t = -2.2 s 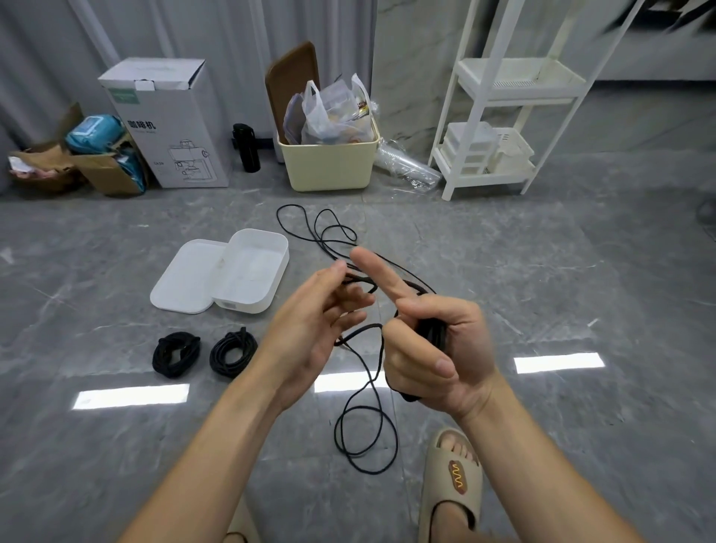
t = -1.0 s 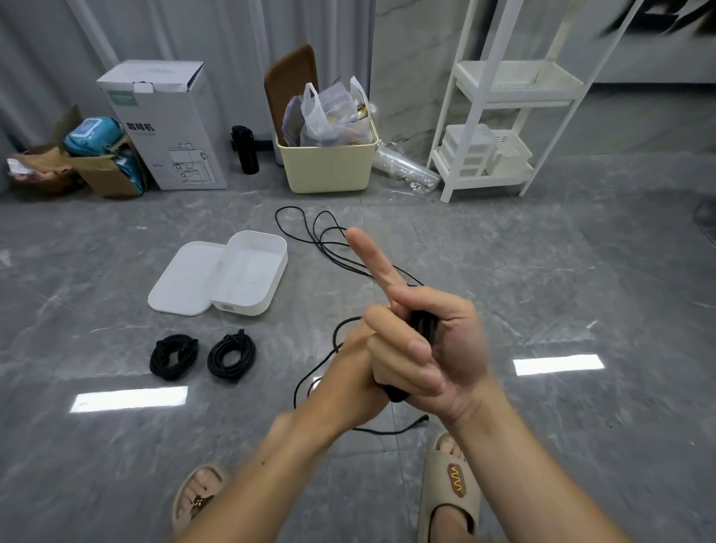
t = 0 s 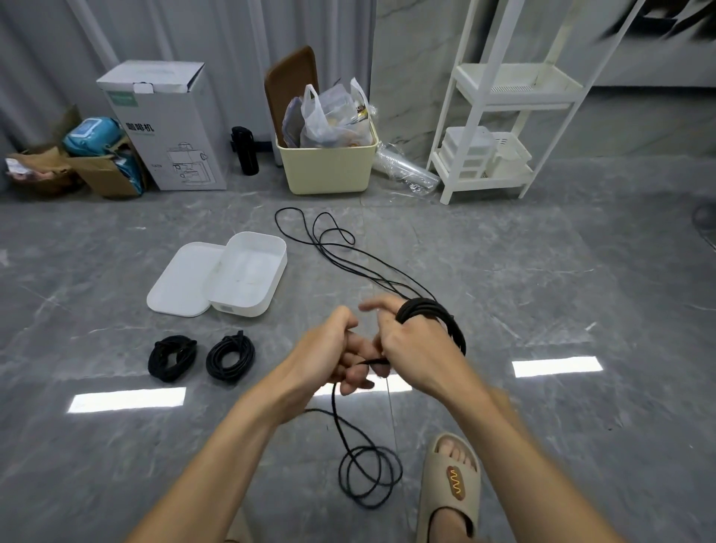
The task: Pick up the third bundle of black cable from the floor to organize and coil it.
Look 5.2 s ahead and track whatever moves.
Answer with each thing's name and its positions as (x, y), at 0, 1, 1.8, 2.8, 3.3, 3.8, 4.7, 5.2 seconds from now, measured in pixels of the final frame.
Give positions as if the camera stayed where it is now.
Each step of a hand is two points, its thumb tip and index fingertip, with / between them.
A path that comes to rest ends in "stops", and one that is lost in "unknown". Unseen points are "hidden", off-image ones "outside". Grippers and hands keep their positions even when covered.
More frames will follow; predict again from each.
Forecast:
black cable: (431, 313) (427, 341) (450, 299) (392, 361) (435, 314) (449, 304) (393, 413) (404, 343)
left hand: (353, 319)/(387, 369) (370, 287)/(390, 340) (385, 307)/(431, 353) unknown
right hand: (383, 314)/(355, 306) (411, 264)/(378, 216) (449, 247)/(465, 210) (349, 321)/(287, 275) (437, 268)/(405, 216) (446, 250)/(446, 213) (334, 368)/(299, 463) (395, 273)/(361, 237)

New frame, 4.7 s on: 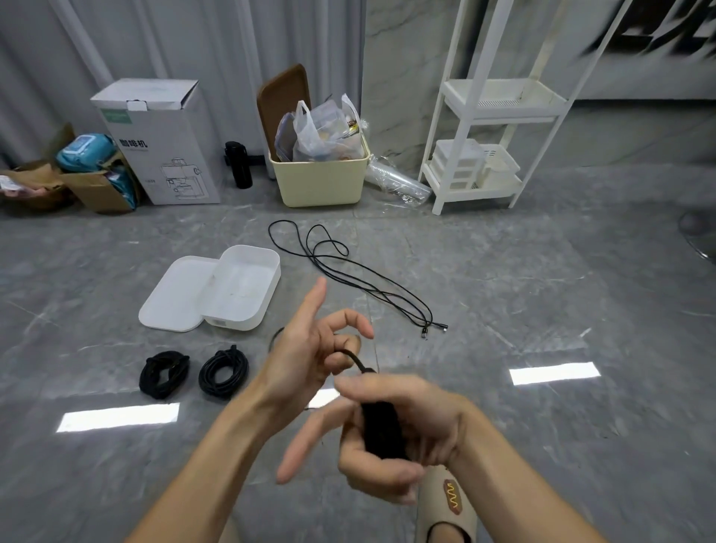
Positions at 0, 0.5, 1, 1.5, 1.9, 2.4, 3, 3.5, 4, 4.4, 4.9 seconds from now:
black cable: (383, 429) (393, 357) (429, 323) (434, 321) (410, 356) (366, 404) (404, 350) (436, 326) (431, 323) (422, 357) (385, 422)
left hand: (329, 280)/(370, 336) (353, 312)/(412, 317) (347, 306)/(429, 367) (339, 301)/(414, 370) (297, 269)/(361, 336) (350, 294)/(377, 329) (353, 301)/(415, 331) (358, 308)/(436, 363) (353, 306)/(421, 379) (316, 280)/(353, 335) (350, 297)/(351, 338)
right hand: (322, 386)/(289, 482) (382, 289)/(348, 253) (429, 262)/(408, 229) (433, 264)/(410, 237) (361, 329)/(345, 380) (306, 347)/(269, 462) (390, 280)/(327, 270) (445, 263)/(399, 238) (432, 265)/(394, 258) (368, 330)/(363, 395) (315, 417)/(321, 505)

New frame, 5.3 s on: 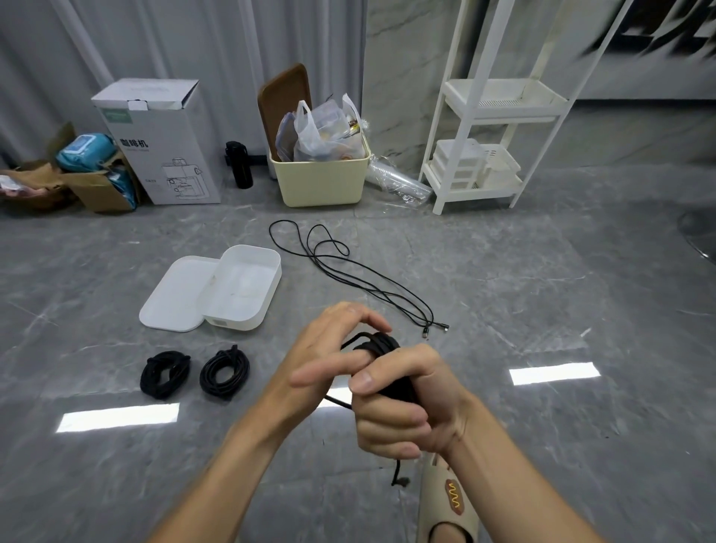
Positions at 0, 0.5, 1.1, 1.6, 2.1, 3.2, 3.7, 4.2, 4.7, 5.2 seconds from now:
black cable: (389, 369) (393, 370) (402, 361) (405, 346) (418, 330) (394, 385) (392, 377) (371, 372) (366, 360) (377, 358)
left hand: (365, 317)/(392, 336) (370, 337)/(386, 304) (383, 334)/(401, 303) (375, 390)/(413, 374) (364, 403)/(417, 382) (330, 345)/(333, 328) (341, 365)/(394, 339) (365, 342)/(378, 330) (358, 320)/(373, 318) (346, 304)/(364, 302)
right hand: (343, 390)/(292, 395) (352, 376)/(277, 368) (366, 357)/(292, 338) (393, 299)/(364, 250) (392, 299)/(370, 258) (342, 321)/(339, 444) (344, 387)/(334, 443) (357, 320)/(384, 353) (343, 316)/(371, 340) (364, 292)/(393, 338)

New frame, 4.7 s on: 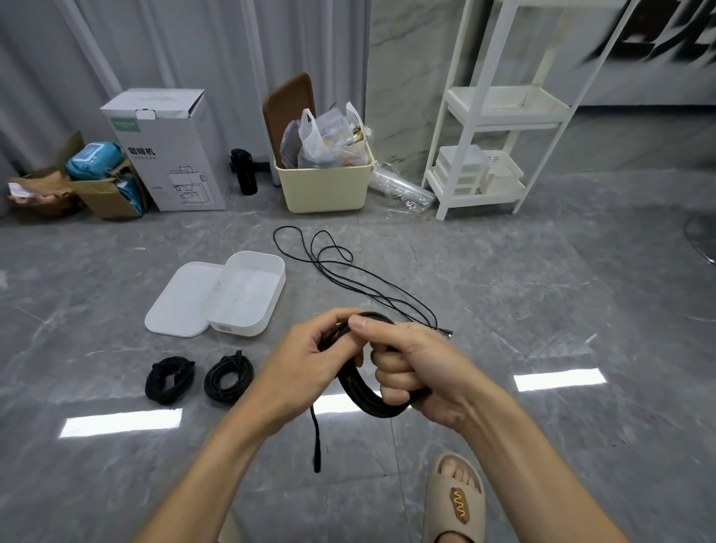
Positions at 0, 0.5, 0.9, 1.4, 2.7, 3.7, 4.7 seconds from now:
black cable: (371, 367) (382, 366) (368, 387) (381, 365) (401, 344) (390, 352) (381, 352)
left hand: (363, 327)/(378, 325) (352, 312)/(369, 310) (342, 306)/(346, 296) (367, 318)/(390, 327) (393, 337)/(406, 358) (359, 326)/(330, 340) (348, 300)/(354, 332)
right hand: (349, 324)/(377, 348) (369, 300)/(398, 346) (350, 312)/(382, 374) (388, 296)/(393, 349) (382, 308)/(399, 329) (372, 313)/(381, 323) (390, 289)/(371, 329)

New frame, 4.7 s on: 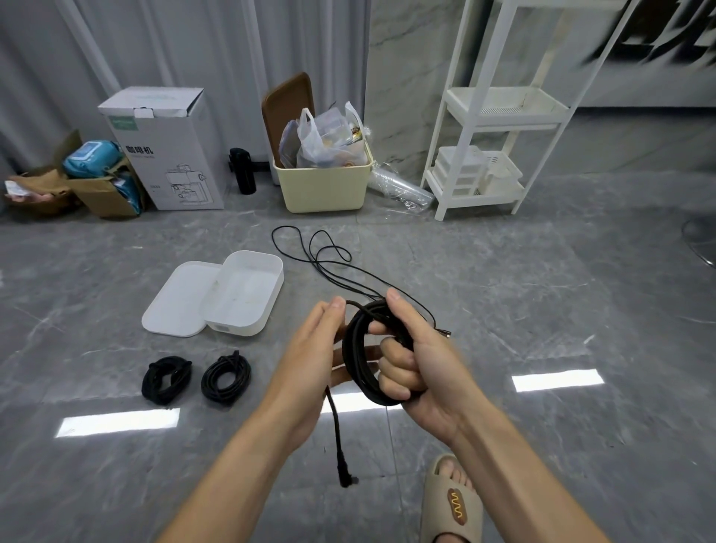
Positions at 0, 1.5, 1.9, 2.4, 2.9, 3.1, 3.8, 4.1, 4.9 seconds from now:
black cable: (378, 353) (367, 378) (373, 361) (380, 362) (382, 359) (384, 359) (389, 348) (388, 348) (400, 350)
left hand: (345, 300)/(352, 333) (371, 302)/(370, 339) (361, 296)/(359, 348) (357, 303)/(377, 314) (361, 358)/(367, 333) (369, 354)/(359, 321) (383, 349)/(392, 357) (387, 346)/(398, 366) (365, 311)/(361, 339)
right hand: (387, 290)/(368, 330) (373, 300)/(402, 370) (385, 292)/(411, 354) (389, 310)/(419, 339) (376, 297)/(389, 325) (373, 304)/(400, 338) (388, 302)/(403, 334) (383, 300)/(405, 341) (393, 297)/(403, 329)

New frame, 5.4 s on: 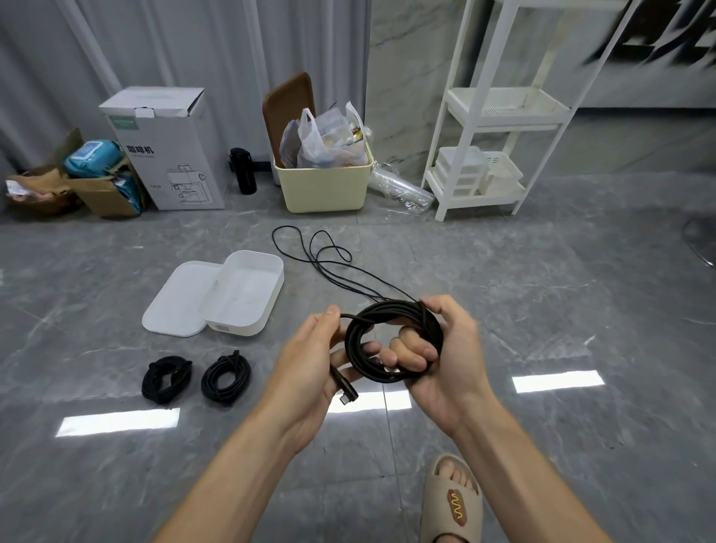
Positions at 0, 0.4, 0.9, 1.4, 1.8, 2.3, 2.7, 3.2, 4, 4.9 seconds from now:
black cable: (392, 340) (371, 338) (372, 363) (373, 389) (374, 360) (379, 352) (375, 356) (382, 346) (401, 342) (358, 346)
left hand: (337, 305)/(358, 321) (316, 291)/(339, 304) (349, 294)/(364, 320) (365, 299)/(363, 332) (340, 305)/(358, 308) (379, 367)/(394, 355) (365, 371)/(388, 328) (397, 348)/(368, 319) (376, 331)/(382, 351) (311, 300)/(336, 309)
right hand: (417, 297)/(429, 330) (392, 287)/(377, 315) (368, 308)/(392, 351) (355, 306)/(379, 369) (372, 293)/(393, 346) (385, 288)/(399, 342) (383, 292)/(355, 321) (392, 283)/(383, 320) (426, 276)/(415, 316) (377, 308)/(352, 322)

